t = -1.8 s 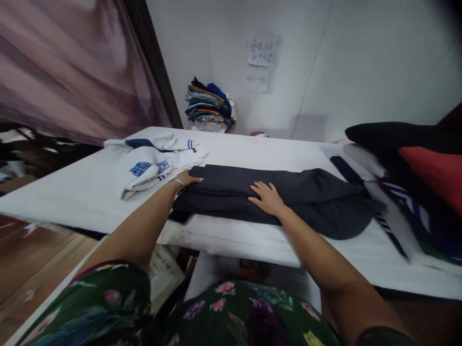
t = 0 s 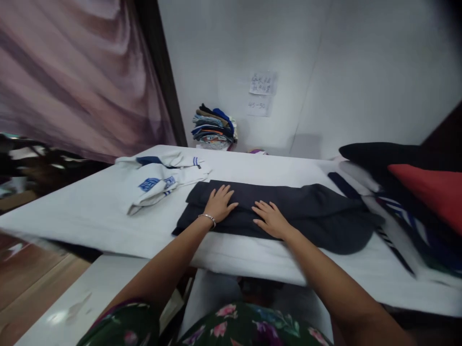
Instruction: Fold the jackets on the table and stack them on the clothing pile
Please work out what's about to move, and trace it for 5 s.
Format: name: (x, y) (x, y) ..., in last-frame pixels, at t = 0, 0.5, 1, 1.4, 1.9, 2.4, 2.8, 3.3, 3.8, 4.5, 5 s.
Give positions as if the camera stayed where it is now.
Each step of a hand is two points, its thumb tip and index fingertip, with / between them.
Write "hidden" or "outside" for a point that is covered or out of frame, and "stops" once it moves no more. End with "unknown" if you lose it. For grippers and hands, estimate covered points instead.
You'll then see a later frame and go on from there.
dark gray jacket: (278, 213) (278, 213) (252, 207) (251, 205) (251, 200) (253, 191) (253, 191) (253, 191) (278, 204) (287, 203) (320, 203)
left hand: (234, 203)/(232, 193) (233, 205)/(232, 196) (235, 208)/(234, 198) (229, 205)/(232, 202) (229, 204)/(233, 202) (230, 205)/(232, 204) (231, 206)/(235, 205) (229, 201)/(230, 200) (205, 185)/(198, 194) (224, 167)/(220, 164) (313, 154)/(311, 150)
right hand: (254, 221)/(251, 209) (304, 213)/(301, 206) (329, 187)/(334, 190) (339, 199)/(339, 201) (331, 192)/(330, 188) (316, 196)/(320, 191) (291, 199)/(293, 193) (290, 197)/(289, 191) (254, 211)/(253, 200) (255, 207)/(254, 192) (300, 174)/(288, 174)

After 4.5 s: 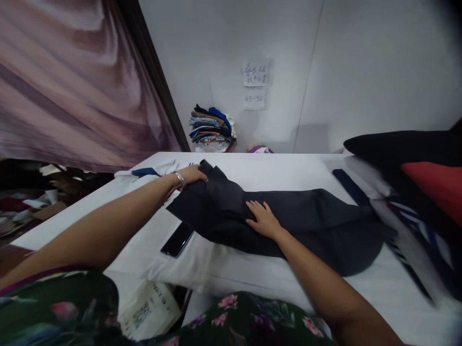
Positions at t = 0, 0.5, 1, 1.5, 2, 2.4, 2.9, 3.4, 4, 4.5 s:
dark gray jacket: (278, 219) (313, 222) (319, 235) (315, 224) (310, 225) (310, 225) (305, 224) (306, 229) (305, 231) (302, 226)
left hand: (211, 180)/(208, 175) (307, 160)/(305, 155) (390, 196)/(370, 196) (318, 218)/(313, 199) (330, 220)/(319, 204) (284, 185)/(281, 188) (283, 189)/(276, 191) (321, 186)/(311, 186) (319, 190)/(311, 193) (314, 205)/(308, 198)
right hand: (247, 220)/(247, 202) (291, 186)/(278, 186) (382, 212)/(355, 196) (367, 209)/(359, 195) (352, 200)/(354, 181) (338, 212)/(344, 201) (336, 212)/(341, 201) (330, 194)/(335, 191) (333, 196)/(333, 196) (329, 195)/(333, 190)

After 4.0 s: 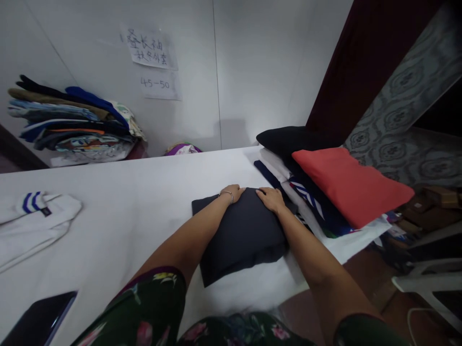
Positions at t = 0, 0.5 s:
left hand: (245, 188)/(241, 192) (244, 206)/(238, 198)

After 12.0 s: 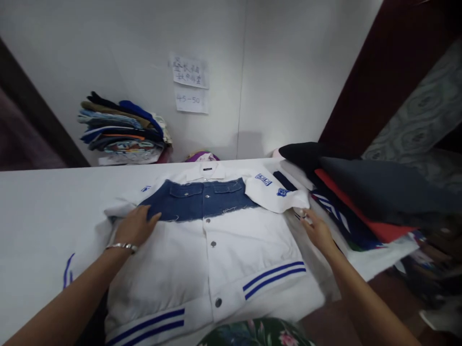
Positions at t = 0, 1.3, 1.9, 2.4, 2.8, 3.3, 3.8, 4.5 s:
left hand: (162, 217)/(153, 211) (224, 228)/(233, 223) (213, 233)/(220, 227) (214, 214)/(220, 209) (180, 210)/(198, 205) (175, 217)/(187, 209) (167, 222)/(193, 213) outside/(183, 329)
right hand: (303, 220)/(301, 211) (265, 252)/(256, 238) (288, 248)/(286, 234) (291, 246)/(287, 234) (292, 246)/(288, 234) (295, 247)/(290, 234) (301, 252)/(299, 240) (305, 264)/(302, 250)

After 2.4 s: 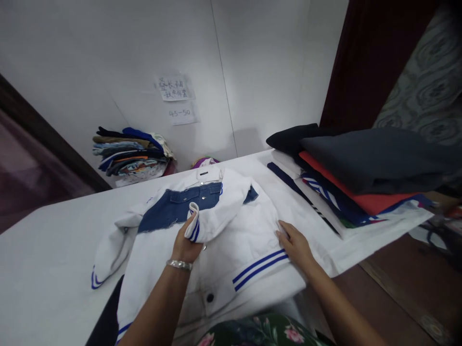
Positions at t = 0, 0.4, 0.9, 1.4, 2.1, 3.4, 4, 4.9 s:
white and blue denim jacket: (202, 235) (202, 234) (202, 235) (203, 237) (206, 239) (197, 252) (189, 251) (196, 257)
left hand: (198, 213)/(202, 207) (173, 213)/(190, 207) (171, 221)/(181, 212) (163, 226)/(187, 215) (181, 337)/(182, 312) (129, 336)/(131, 311) (122, 310)/(120, 292) outside/(123, 325)
right hand: (279, 232)/(277, 221) (280, 232)/(277, 221) (285, 232)/(281, 221) (288, 236)/(289, 226) (291, 248)/(290, 234) (294, 255)/(287, 240) (283, 247)/(282, 227) (305, 252)/(297, 239)

